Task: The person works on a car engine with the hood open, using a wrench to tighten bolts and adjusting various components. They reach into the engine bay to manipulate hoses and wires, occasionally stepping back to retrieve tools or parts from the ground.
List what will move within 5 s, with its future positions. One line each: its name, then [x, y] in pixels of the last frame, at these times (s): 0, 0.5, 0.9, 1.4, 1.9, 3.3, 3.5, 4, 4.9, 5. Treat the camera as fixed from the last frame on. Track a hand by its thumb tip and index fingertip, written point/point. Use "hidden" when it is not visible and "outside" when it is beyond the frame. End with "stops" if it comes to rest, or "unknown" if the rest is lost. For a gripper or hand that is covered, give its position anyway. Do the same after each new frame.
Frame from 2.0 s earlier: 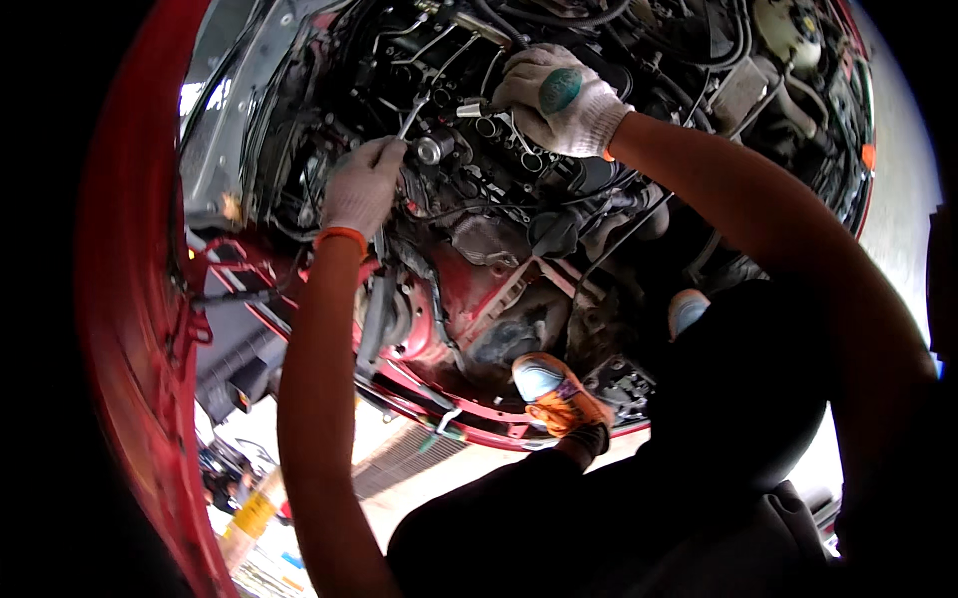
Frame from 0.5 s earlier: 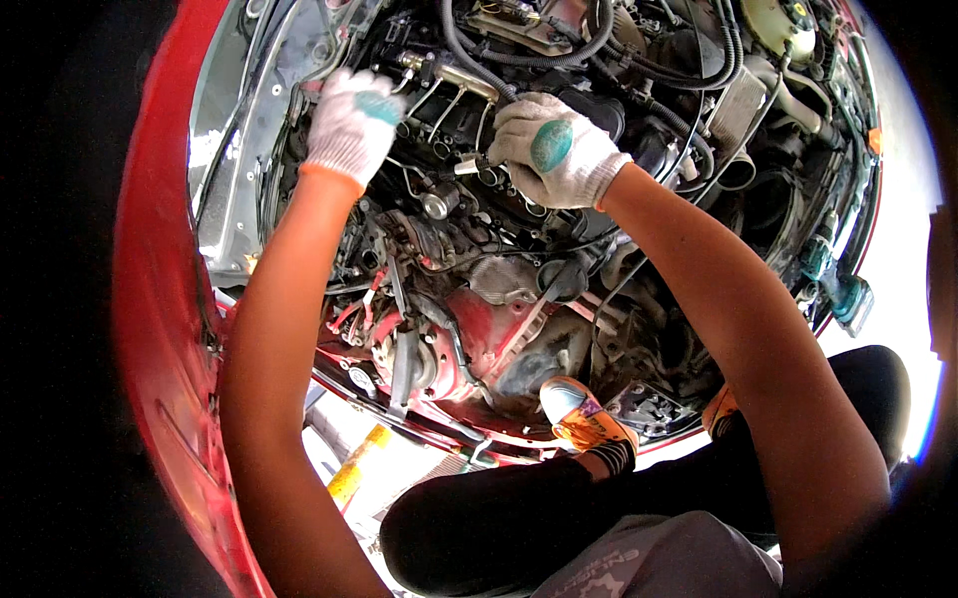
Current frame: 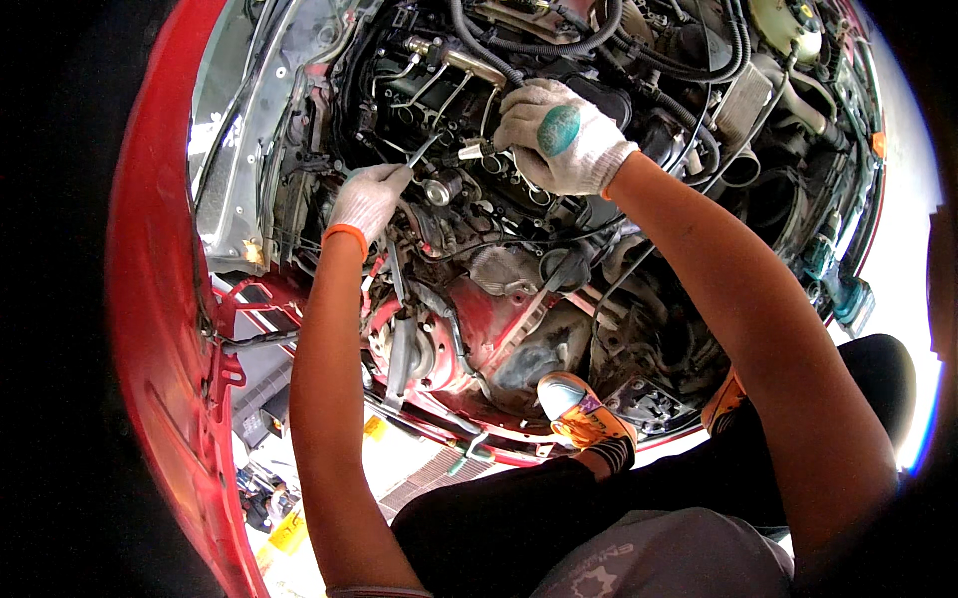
left hand: [409, 170]/[403, 173] [435, 168]/[437, 183] [397, 96]/[399, 92] [404, 165]/[404, 178] [430, 171]/[433, 182] [420, 172]/[412, 176] [420, 168]/[418, 175] [431, 169]/[431, 179] [411, 168]/[400, 173] [415, 169]/[408, 176]

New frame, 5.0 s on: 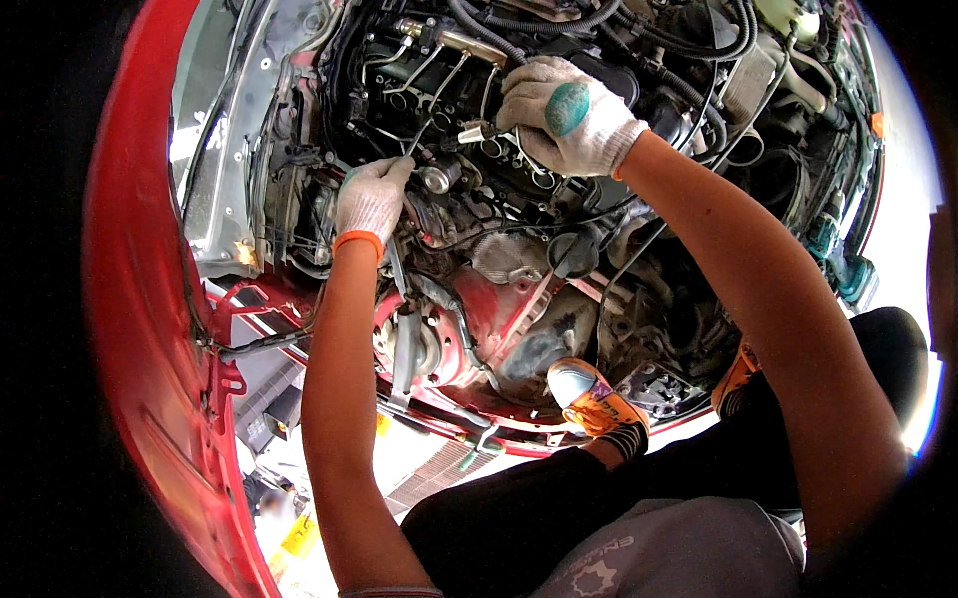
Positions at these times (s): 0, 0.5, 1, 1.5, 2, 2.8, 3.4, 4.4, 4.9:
silver open-end wrench: [415, 142] [422, 143] [419, 140] [422, 144] [418, 149] [436, 141] [436, 137] [429, 146] [430, 149]
left hand: [410, 156]/[402, 164] [423, 157]/[418, 166] [412, 153]/[403, 151] [424, 162]/[410, 161] [418, 168]/[399, 179] [432, 153]/[455, 160] [434, 162]/[424, 159] [438, 161]/[415, 150] [438, 163]/[419, 152]
right hand: [523, 132]/[510, 122] [523, 134]/[509, 122] [529, 128]/[512, 125] [528, 130]/[509, 126] [527, 127]/[512, 123] [527, 128]/[509, 121] [524, 130]/[510, 122] [509, 149]/[487, 121] [508, 148]/[489, 120]

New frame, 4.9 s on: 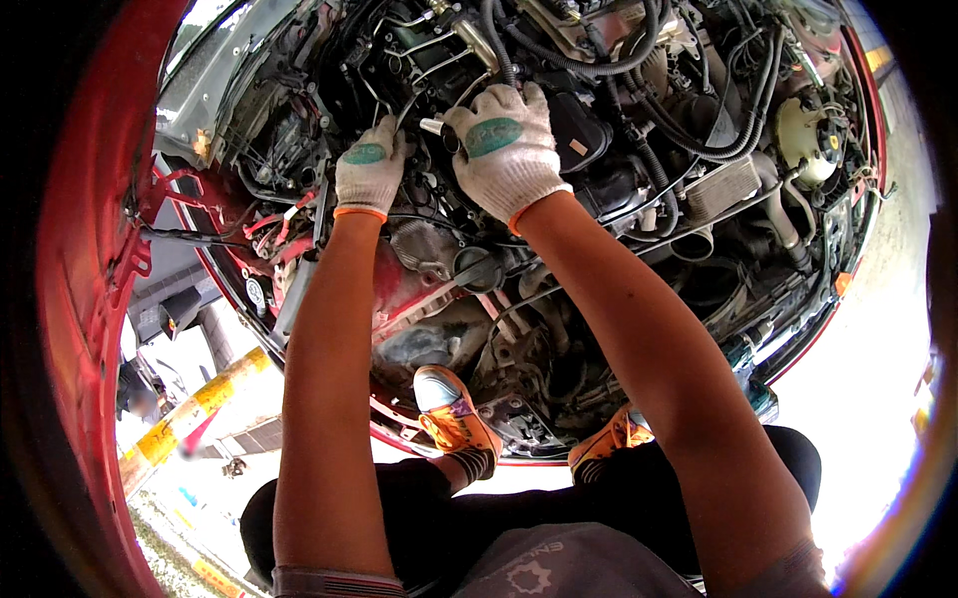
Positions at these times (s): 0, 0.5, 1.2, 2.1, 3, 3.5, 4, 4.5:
silver open-end wrench: [401, 118] [400, 113] [380, 90] [330, 31] [344, 45] [376, 42] [359, 57] [391, 77]
left hand: [401, 135]/[391, 116] [395, 137]/[383, 125] [382, 89]/[380, 91] [333, 47]/[336, 50] [372, 45]/[373, 53] [385, 46]/[386, 57] [358, 62]/[373, 67] [394, 77]/[399, 84]

